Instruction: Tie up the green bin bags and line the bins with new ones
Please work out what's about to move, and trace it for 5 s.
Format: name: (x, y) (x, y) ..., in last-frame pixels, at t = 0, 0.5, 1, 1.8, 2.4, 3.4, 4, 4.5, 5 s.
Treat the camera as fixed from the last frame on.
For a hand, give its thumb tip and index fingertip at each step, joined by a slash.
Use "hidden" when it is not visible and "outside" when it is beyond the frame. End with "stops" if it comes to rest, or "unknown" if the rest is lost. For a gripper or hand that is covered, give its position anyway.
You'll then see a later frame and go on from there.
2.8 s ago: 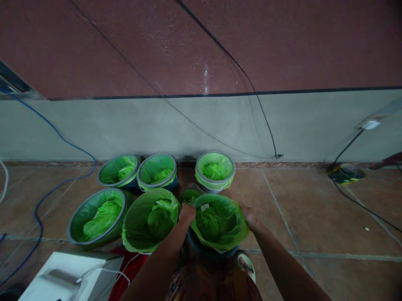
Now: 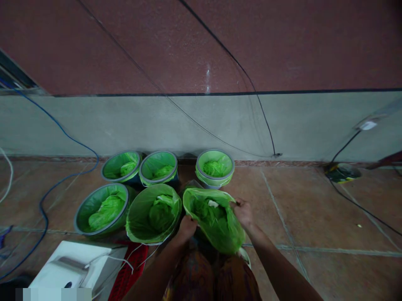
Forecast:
green drawstring bin bag with rubbish: (215, 219) (213, 221) (215, 218) (212, 230) (217, 219) (211, 223) stops
left hand: (195, 223)/(198, 227) (185, 209)/(187, 214) (189, 208)/(189, 212) (213, 196)/(218, 190) (216, 203)/(217, 211) (214, 198)/(214, 208) (213, 207)/(215, 210) stops
right hand: (229, 203)/(230, 207) (234, 224)/(235, 227) (241, 210)/(237, 216) (208, 203)/(206, 194) (236, 179)/(231, 186) (216, 202)/(214, 203) (218, 197)/(212, 197) (214, 205)/(211, 206) (214, 210)/(212, 209)

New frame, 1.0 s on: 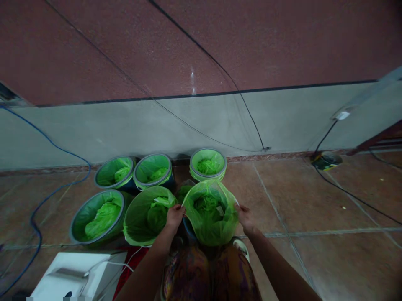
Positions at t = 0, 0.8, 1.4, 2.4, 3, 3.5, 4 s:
green drawstring bin bag with rubbish: (210, 213) (205, 223) (209, 213) (205, 219) stops
left hand: (185, 207)/(185, 210) (204, 192)/(209, 186) (209, 199)/(210, 206) (207, 195)/(208, 204) (206, 203)/(209, 206) stops
right hand: (234, 203)/(231, 210) (199, 199)/(198, 191) (224, 174)/(221, 181) (209, 198)/(208, 200) (210, 193)/(205, 194) (207, 201)/(204, 203) (208, 206)/(206, 205)

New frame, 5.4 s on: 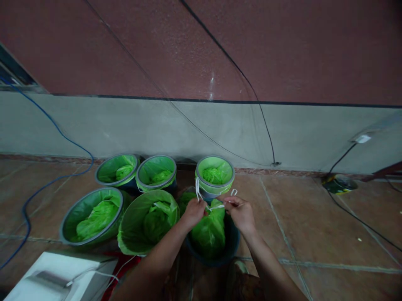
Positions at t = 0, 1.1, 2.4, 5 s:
green drawstring bin bag with rubbish: (209, 231) (208, 230) (210, 233) (186, 162)
left hand: (206, 203)/(207, 210) (213, 206)/(212, 207) (203, 209)/(205, 213) (198, 192)/(199, 187)
right hand: (224, 202)/(223, 201) (216, 210)/(215, 215) (224, 211)/(224, 217) (182, 177)/(182, 174)

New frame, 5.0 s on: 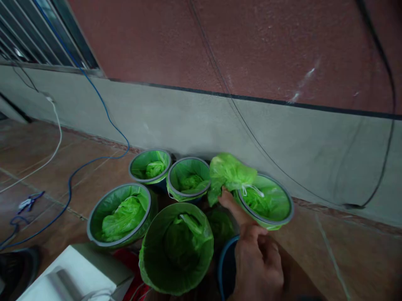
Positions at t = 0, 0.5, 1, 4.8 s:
green drawstring bin bag with rubbish: (229, 174) (222, 185) stops
left hand: (273, 247)/(272, 236) (279, 252)/(279, 240) (273, 246)/(280, 242) (225, 226)/(228, 231)
right hand: (221, 193)/(221, 188) (225, 202)/(227, 205) (218, 207)/(220, 209) unknown

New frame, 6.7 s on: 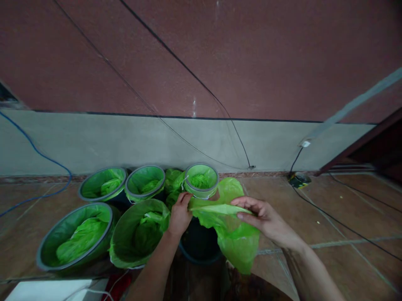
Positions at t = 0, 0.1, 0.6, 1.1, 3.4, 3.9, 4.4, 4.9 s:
empty green bin bag: (229, 224) (233, 221) (237, 220) (218, 238) (196, 230) (195, 225) (198, 224) (205, 229)
left hand: (186, 209)/(194, 196) (183, 207)/(190, 194) (164, 185)/(164, 177) (156, 236)/(161, 218) (196, 216)/(200, 217) (187, 207)/(187, 214) (184, 208)/(183, 216) (184, 210)/(185, 208)
right hand: (237, 214)/(231, 205) (260, 204)/(252, 196) (387, 217)/(369, 193) (278, 298)/(263, 260) (208, 235)/(202, 218) (208, 221)/(208, 226) (212, 212)/(212, 216) (214, 207)/(212, 208)

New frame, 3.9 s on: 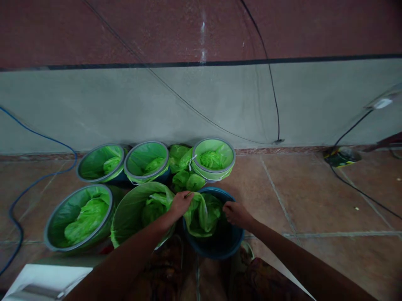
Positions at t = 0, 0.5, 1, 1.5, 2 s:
empty green bin bag: (203, 214) (206, 216) (215, 220) (214, 216) (213, 217)
left hand: (193, 194)/(194, 201) (190, 195)/(188, 204) (189, 197)/(191, 194) (197, 188)/(198, 190) (196, 189)/(193, 189)
right hand: (219, 210)/(219, 215) (225, 202)/(225, 206) (227, 194)/(225, 195) (225, 190)/(222, 188) unknown

